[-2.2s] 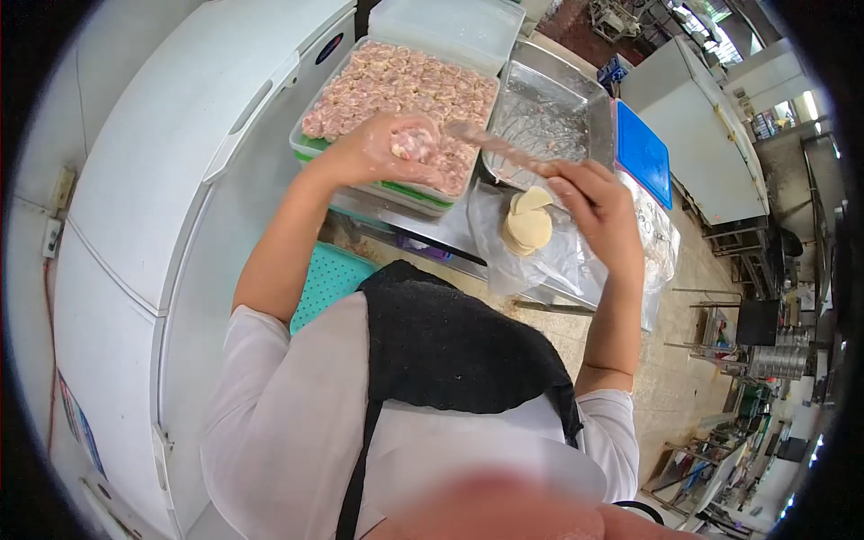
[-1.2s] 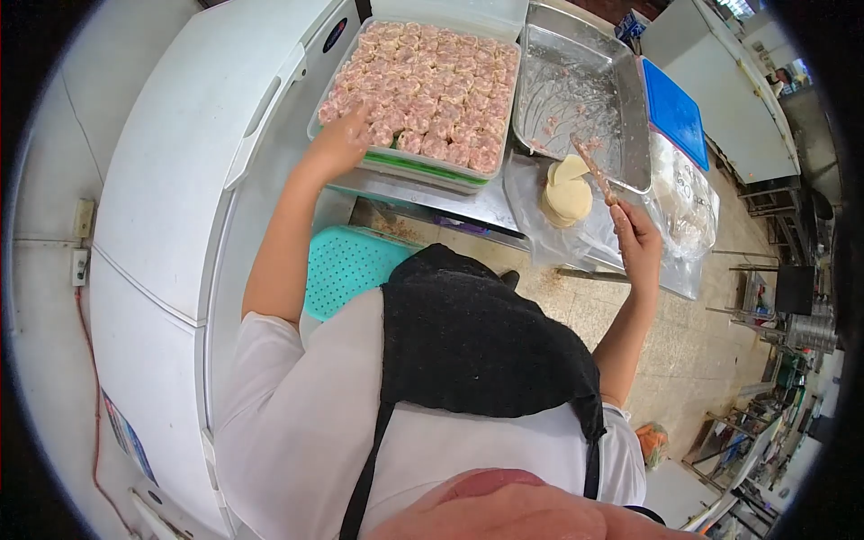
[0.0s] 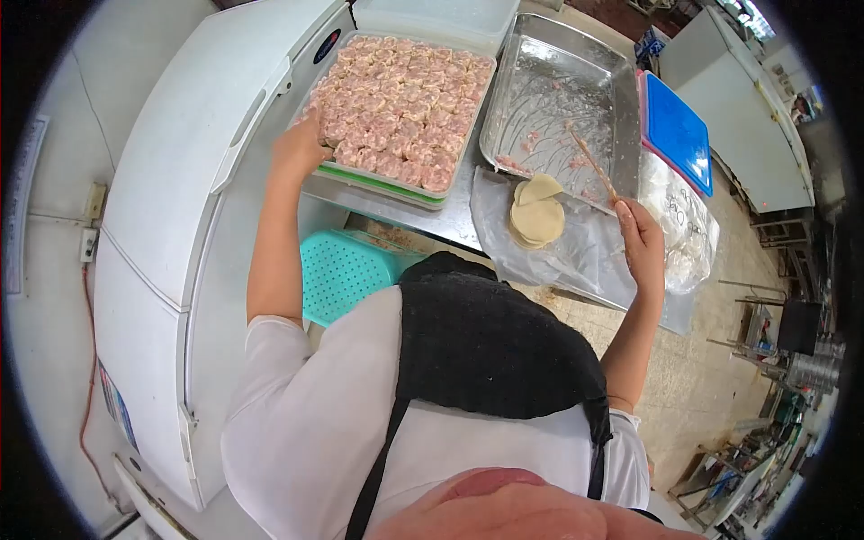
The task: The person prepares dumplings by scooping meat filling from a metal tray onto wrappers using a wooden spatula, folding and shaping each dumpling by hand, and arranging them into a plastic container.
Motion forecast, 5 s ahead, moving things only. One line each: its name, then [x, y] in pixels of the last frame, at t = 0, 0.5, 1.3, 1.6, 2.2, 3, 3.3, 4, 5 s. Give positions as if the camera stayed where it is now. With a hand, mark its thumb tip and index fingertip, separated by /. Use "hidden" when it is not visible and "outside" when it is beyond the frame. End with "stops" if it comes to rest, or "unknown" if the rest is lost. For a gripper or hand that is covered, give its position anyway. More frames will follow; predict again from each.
wooden spatula: [594, 163] [590, 156] [587, 138] [578, 101] [567, 152] [531, 169] [543, 168] [592, 130] [565, 140]
round dumpling wrapper: [540, 189] [540, 189] [549, 186] [534, 176] [482, 160] [479, 159] [493, 157] [563, 175] [539, 163]
left hand: [325, 143]/[317, 105] [326, 126]/[320, 103] [553, 182]/[544, 171] [540, 169]/[528, 170] [497, 140]/[498, 134] [477, 149]/[488, 138] [494, 143]/[494, 134] [575, 154]/[575, 146] [540, 142]/[540, 127]
right hand: [619, 203]/[615, 202] [619, 181]/[614, 189] [605, 146]/[593, 140] [590, 125]/[583, 113] [600, 162]/[586, 154] [554, 180]/[559, 181] [566, 176]/[563, 181] [581, 158]/[571, 162] [560, 172]/[554, 175]

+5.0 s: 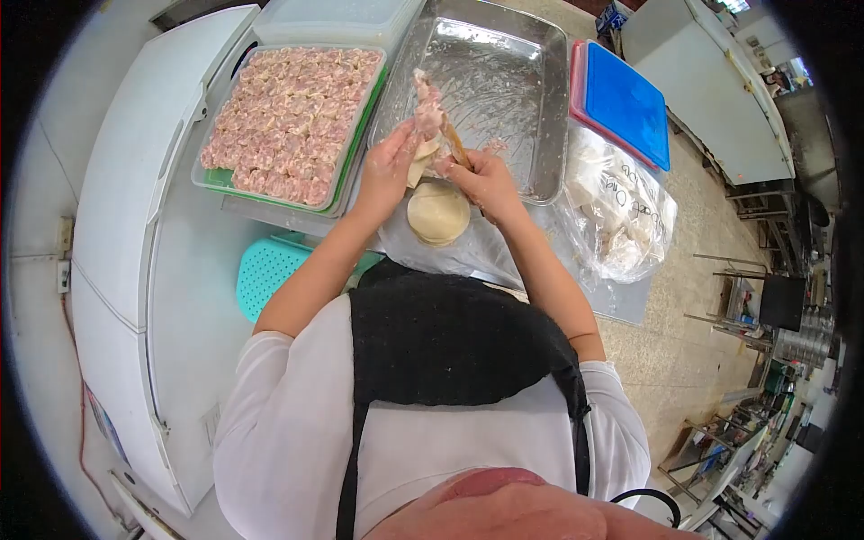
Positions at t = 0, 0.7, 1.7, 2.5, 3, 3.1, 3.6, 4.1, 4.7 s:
wooden spatula: [447, 128] [475, 114] [467, 150] [481, 172] [427, 157] [436, 138] [449, 128] [450, 99] [488, 143]
round dumpling wrapper: [423, 158] [445, 161] [360, 108] [344, 129] [332, 124] [345, 119] [399, 122] [385, 111] [442, 140]
left hand: [413, 136]/[418, 119] [445, 132]/[445, 98] [354, 109]/[380, 82] [330, 110]/[339, 99] [309, 112]/[321, 100] [321, 104]/[334, 91] [364, 93]/[399, 89] [364, 89]/[382, 80] [461, 161]/[463, 139]
right hand: [440, 165]/[440, 169] [473, 153]/[470, 163] [495, 152]/[503, 155] [517, 173]/[526, 176] [449, 160]/[454, 165] [463, 150]/[463, 154] [488, 154]/[487, 139] [491, 134]/[484, 117] [538, 156]/[532, 140]

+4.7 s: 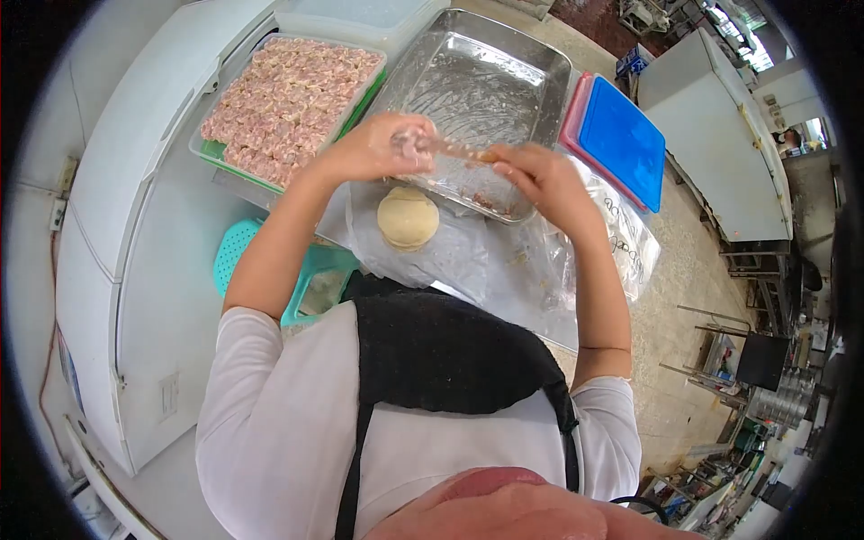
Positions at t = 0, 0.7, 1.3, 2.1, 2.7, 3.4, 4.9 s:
wooden spatula: [454, 150] [485, 155] [289, 152] [213, 158] [234, 134] [371, 158] [277, 174]
round dumpling wrapper: [410, 142] [378, 117] [273, 139] [216, 137] [179, 132] [210, 136] [210, 134]
left hand: [426, 164]/[432, 143] [376, 111]/[427, 86] [285, 175]/[294, 149] [228, 161]/[234, 137] [190, 158]/[199, 121] [215, 141]/[214, 101] [214, 141]/[221, 107]
right hand: [501, 168]/[500, 152] [503, 175]/[504, 166] [321, 180]/[327, 161] [240, 176]/[242, 157] [251, 170]/[260, 153] [385, 200]/[394, 190] [297, 201]/[308, 189]

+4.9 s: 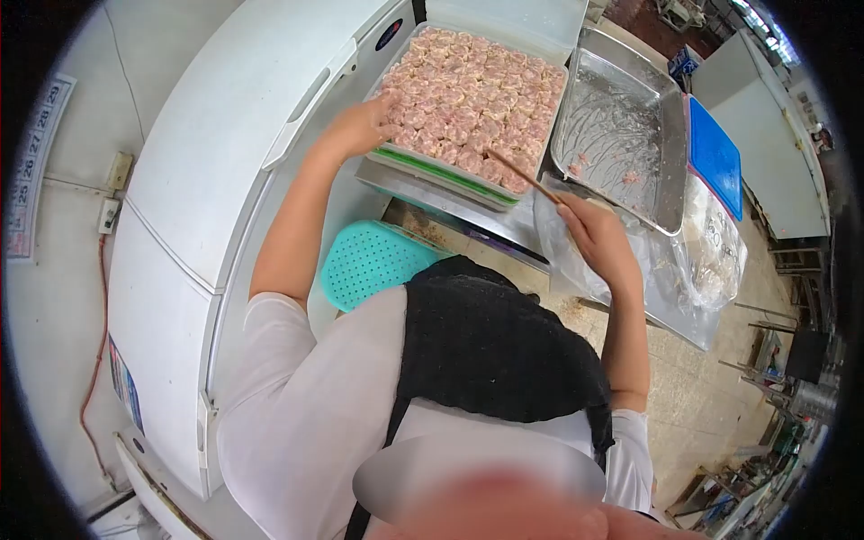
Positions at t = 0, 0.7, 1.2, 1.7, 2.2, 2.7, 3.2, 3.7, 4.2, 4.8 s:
wooden spatula: [525, 177] [396, 133] [417, 119] [505, 128] [587, 151] [583, 150] [586, 158] [620, 171] [645, 164] [662, 214]
left hand: [394, 126]/[396, 90] [392, 125]/[398, 92] [386, 127]/[403, 96] [358, 113]/[363, 70] [369, 117]/[379, 64] [371, 119]/[383, 66] [381, 122]/[392, 78] [367, 114]/[369, 65] [620, 223]/[628, 193] [619, 234]/[615, 226]
right hand: [562, 208]/[560, 197] [430, 106]/[434, 106] [466, 114]/[460, 106] [554, 156]/[551, 141] [616, 191]/[615, 179] [611, 192]/[612, 180] [610, 199]/[611, 188] [648, 207]/[646, 199] [664, 181]/[657, 171] [684, 220]/[682, 222]

